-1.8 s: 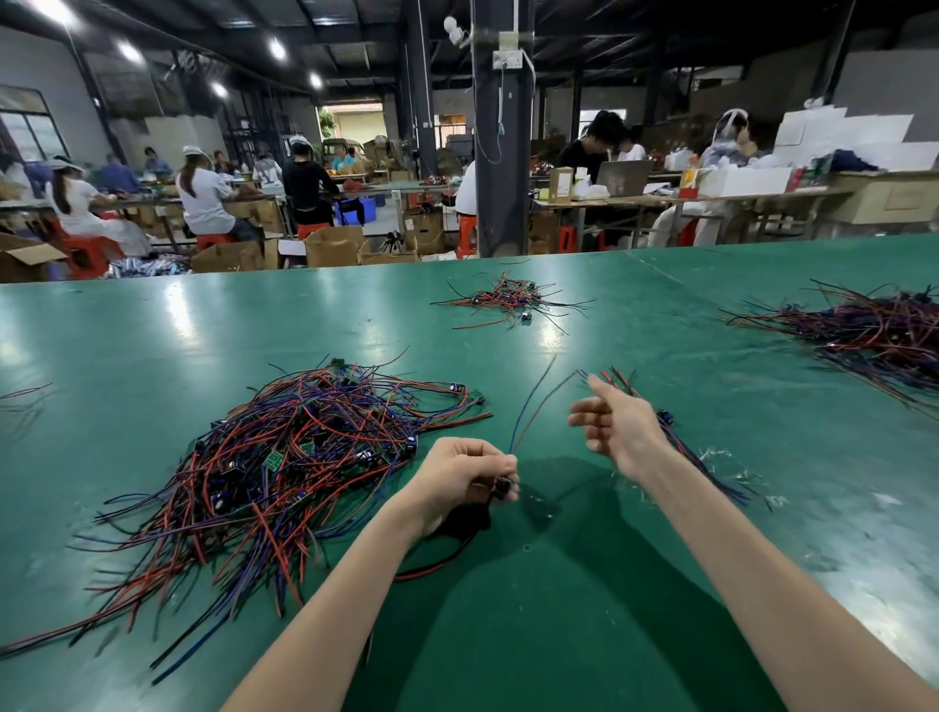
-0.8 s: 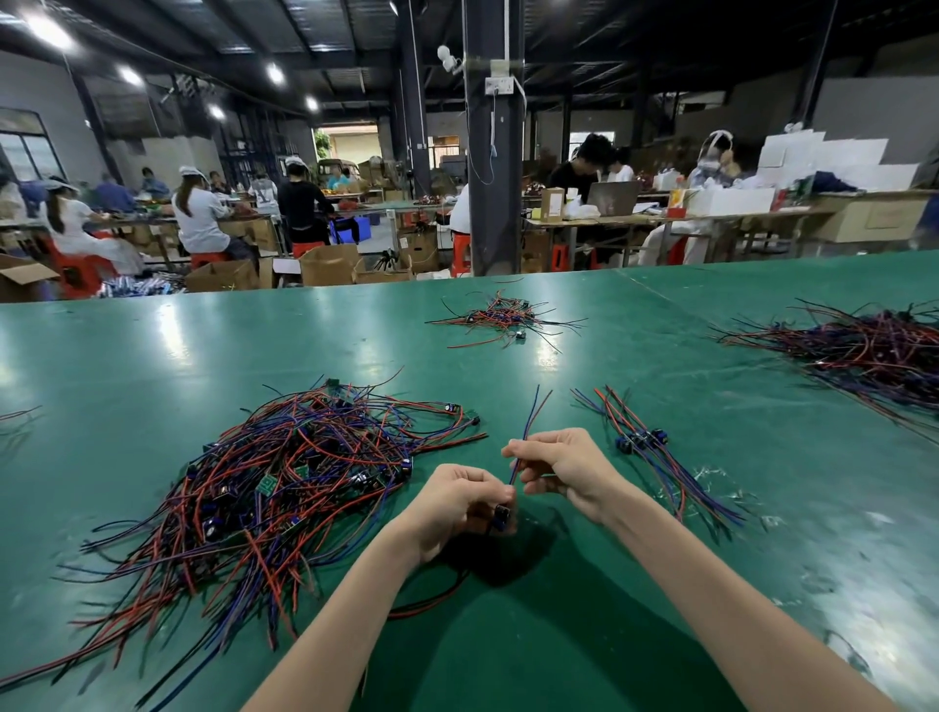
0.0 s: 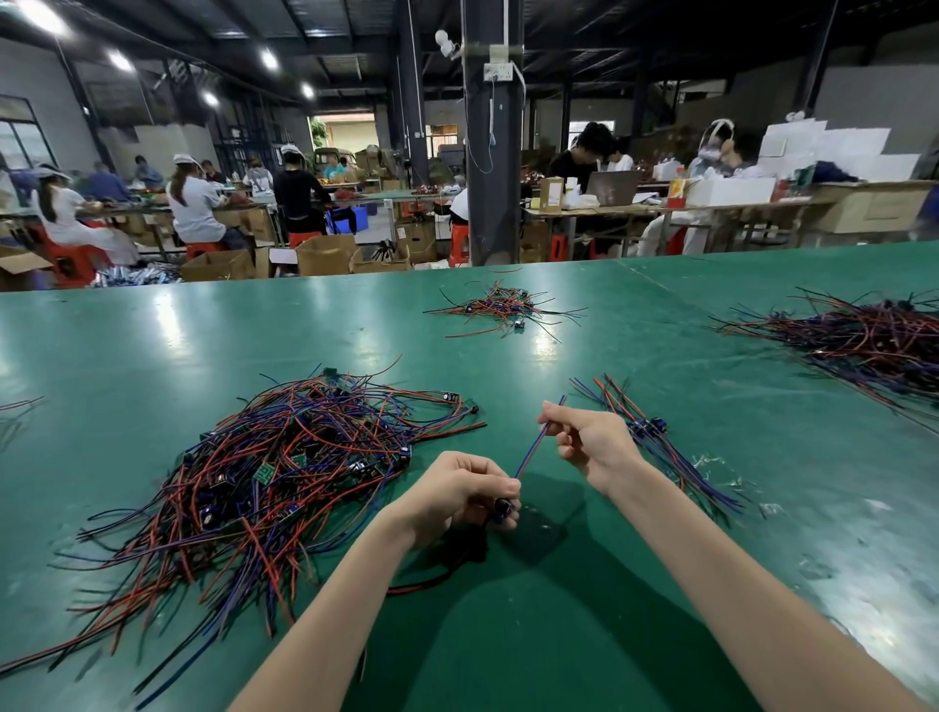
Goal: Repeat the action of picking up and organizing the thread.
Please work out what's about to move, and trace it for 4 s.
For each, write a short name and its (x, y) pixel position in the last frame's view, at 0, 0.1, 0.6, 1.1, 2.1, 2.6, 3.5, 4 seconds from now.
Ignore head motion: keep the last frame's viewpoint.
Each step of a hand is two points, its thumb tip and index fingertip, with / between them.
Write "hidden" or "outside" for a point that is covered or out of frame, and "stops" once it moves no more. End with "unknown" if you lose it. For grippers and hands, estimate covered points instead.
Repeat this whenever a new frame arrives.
small circuit board with red, blue and black wires: (502, 509) (502, 509) (504, 509) (477, 448) (490, 441) (480, 440) (451, 423) (473, 428)
left hand: (516, 494)/(509, 499) (518, 493)/(511, 499) (523, 489)/(516, 496) (474, 426)/(468, 432) (496, 464)/(492, 424) (488, 464)/(474, 426) (460, 445)/(439, 424) (482, 447)/(468, 425)
right hand: (540, 408)/(541, 422) (542, 411)/(542, 423) (541, 418)/(539, 432) (478, 465)/(481, 483) (492, 474)/(488, 477) (479, 492)/(477, 493) (471, 521)/(466, 529) (483, 524)/(477, 523)

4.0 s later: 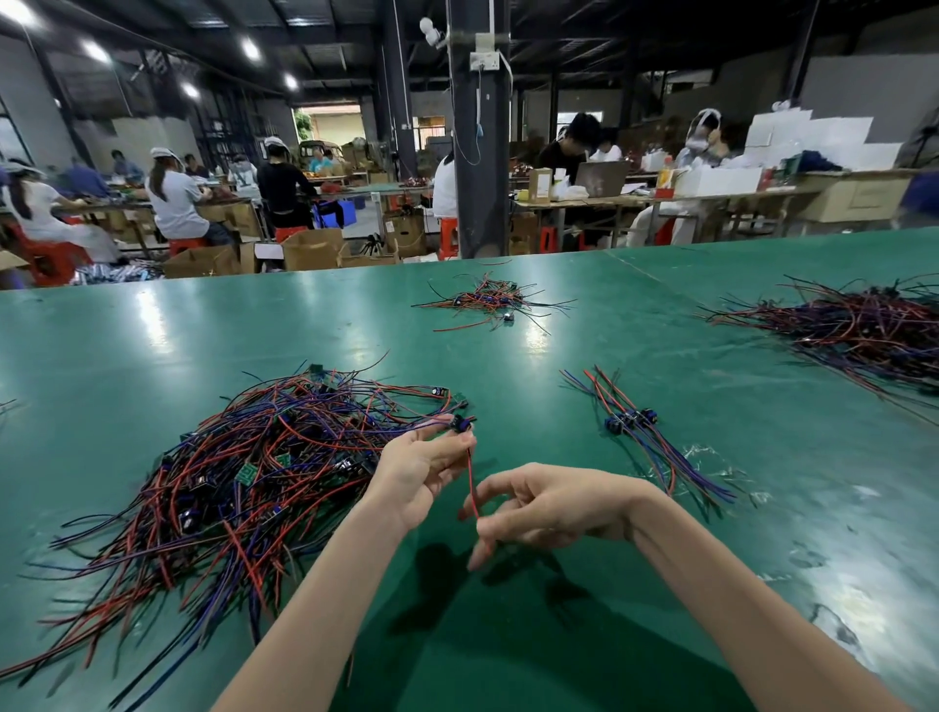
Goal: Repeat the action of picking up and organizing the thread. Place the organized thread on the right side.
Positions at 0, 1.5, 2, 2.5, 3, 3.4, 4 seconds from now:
small circuit board with red, blue and black wires: (461, 424) (619, 427) (612, 426) (613, 425) hidden hidden hidden
small circuit board with red, blue and black wires: hidden hidden hidden (387, 446) (446, 412) (494, 433) (528, 432)
left hand: (470, 443)/(456, 421) (453, 440)/(460, 430) (432, 440)/(446, 428) (399, 460)/(408, 437) (449, 422)/(457, 383) (488, 443)/(465, 371) (497, 467)/(506, 467)
right hand: (472, 522)/(466, 521) (621, 438)/(621, 440) (605, 415)/(606, 399) (603, 419)/(595, 410) (537, 429)/(528, 432) (494, 431)/(492, 446) (529, 421)/(533, 413)

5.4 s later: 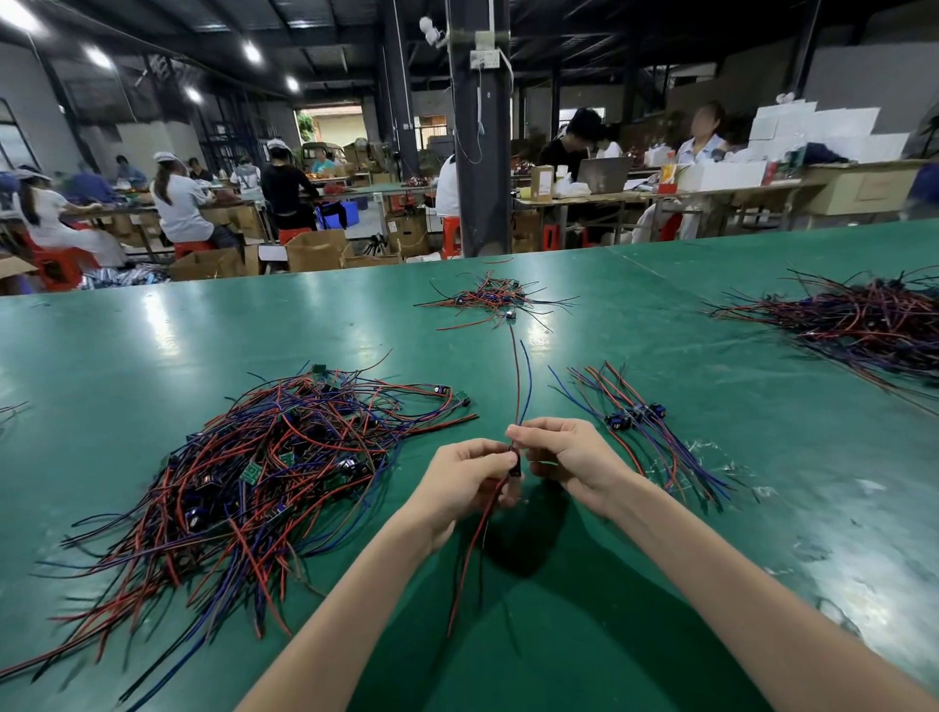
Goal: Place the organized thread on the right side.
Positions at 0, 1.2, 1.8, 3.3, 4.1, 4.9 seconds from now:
small circuit board with red, blue and black wires: (512, 464) (510, 488) (541, 518) (528, 507) (525, 511) (472, 435)
left hand: (515, 461)/(520, 459) (513, 472)/(522, 479) (549, 507)/(555, 516) (539, 492)/(545, 500) (535, 497)/(530, 504) (476, 416)/(475, 418)
right hand: (505, 435)/(511, 436) (503, 438)/(508, 448) (535, 419)/(538, 432) (561, 392)/(564, 402) (560, 401)/(564, 409) (476, 445)/(467, 459)

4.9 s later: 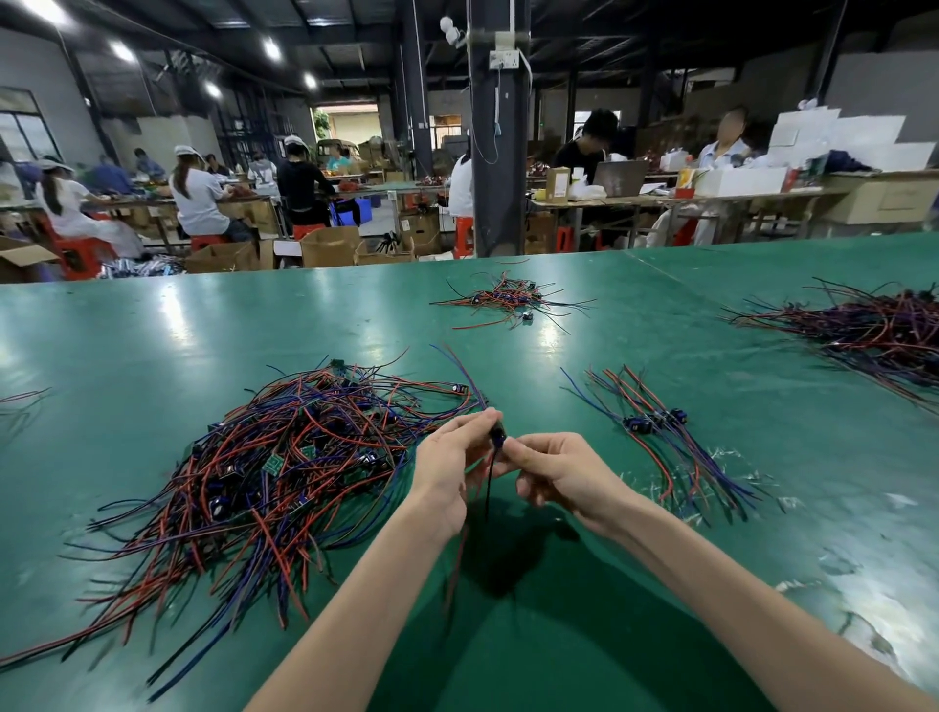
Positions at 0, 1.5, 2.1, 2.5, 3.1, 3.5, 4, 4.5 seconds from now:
small circuit board with red, blue and black wires: (496, 435) (499, 434) (479, 422) (447, 412) (421, 406) (413, 405) (402, 403) (411, 399)
left hand: (499, 416)/(499, 418) (510, 453)/(511, 420) (488, 439)/(484, 399) (462, 431)/(455, 389) (437, 424)/(429, 385) (428, 422)/(423, 388) (419, 419)/(415, 387) (429, 415)/(427, 386)
right hand: (499, 445)/(490, 459) (500, 467)/(500, 481) (484, 474)/(485, 471) (476, 490)/(479, 492) (477, 508)/(464, 515) (490, 504)/(462, 499) (474, 491)/(463, 501) (487, 521)/(477, 511)

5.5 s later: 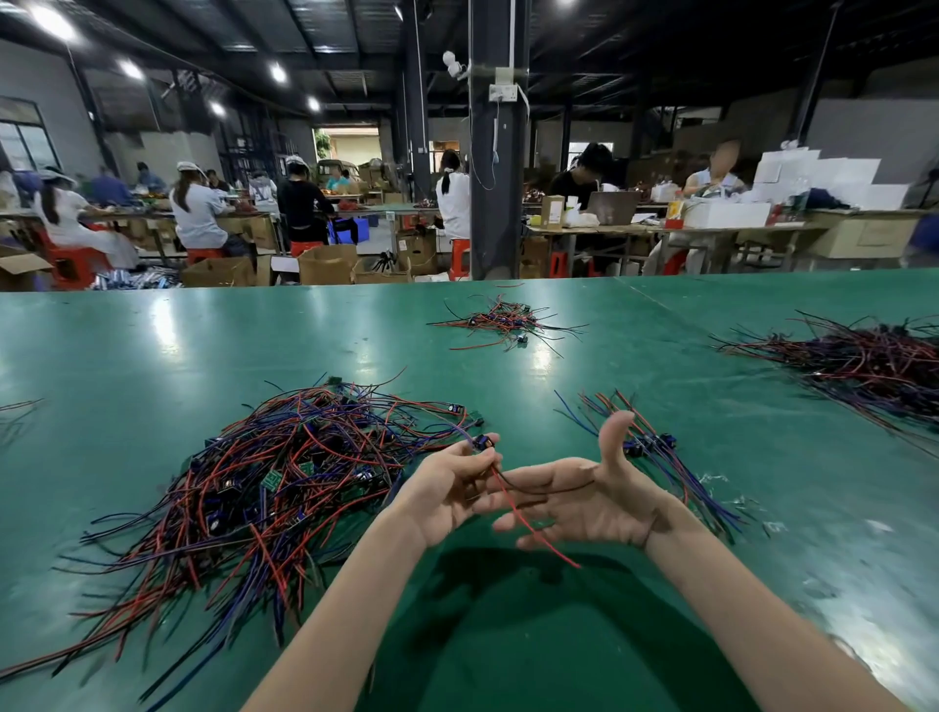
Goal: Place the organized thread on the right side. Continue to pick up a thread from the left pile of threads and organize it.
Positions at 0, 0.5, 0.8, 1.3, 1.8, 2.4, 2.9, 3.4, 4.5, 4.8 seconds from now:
small circuit board with red, blue and black wires: (481, 443) (538, 422) (594, 459) (604, 455) (612, 454) (619, 446) stops
small circuit board with red, blue and black wires: hidden hidden hidden hidden hidden (483, 442) (543, 458) (524, 438) (503, 498) (502, 484)
left hand: (496, 457)/(501, 441) (513, 469)/(507, 449) (508, 468)/(509, 459) (491, 474)/(497, 468) (437, 462)/(436, 443) (455, 444)/(458, 439) (519, 471)/(518, 475) (526, 473)/(521, 476) (515, 476)/(518, 475) (504, 459)/(506, 450)
right hand: (606, 407)/(479, 487) (535, 452)/(535, 466) (608, 468)/(612, 472) (588, 458)/(581, 457) (600, 460)/(594, 456) (520, 458)/(515, 457) (536, 473)/(537, 459) (517, 462)/(521, 433) (514, 519)/(524, 486) (506, 503)/(507, 482)

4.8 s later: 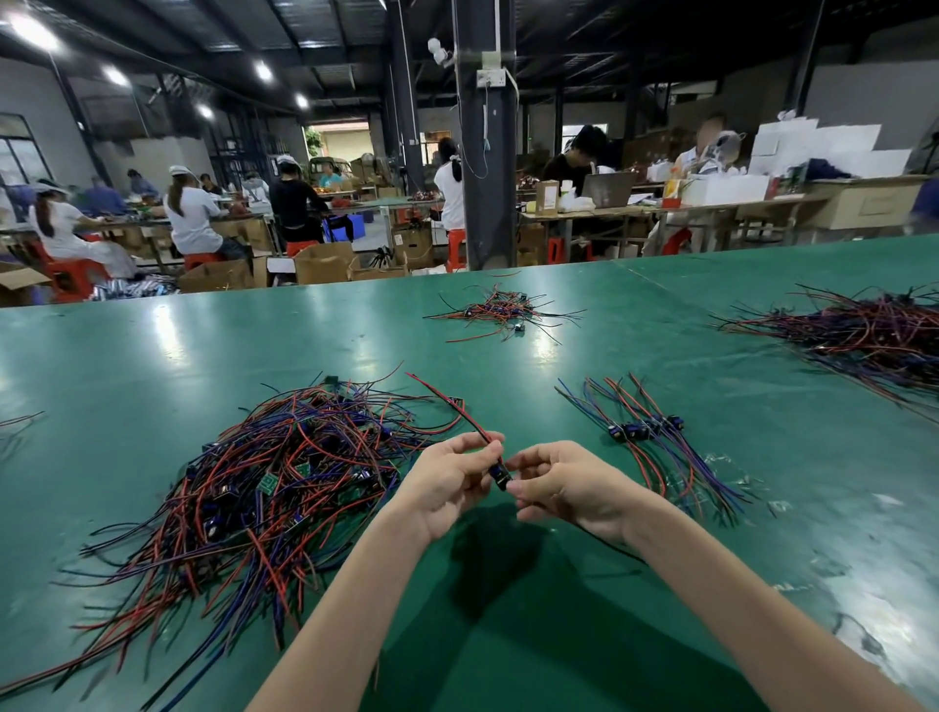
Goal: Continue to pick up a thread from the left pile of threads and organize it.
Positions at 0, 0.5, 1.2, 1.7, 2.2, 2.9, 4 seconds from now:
small circuit board with red, blue and black wires: (500, 476) (508, 481) (517, 479) (520, 493) (517, 497) (506, 508) (499, 491)
left hand: (502, 451)/(503, 441) (509, 444)/(509, 447) (510, 440)/(509, 442) (517, 458)/(515, 458) (500, 442)/(495, 455) (423, 411)/(421, 423) (507, 462)/(505, 465)
right hand: (505, 494)/(505, 474) (493, 471)/(494, 477) (504, 464)/(511, 478) (513, 483)/(518, 487) (505, 484)/(514, 491) (489, 492)/(503, 508) (495, 481)/(500, 487)

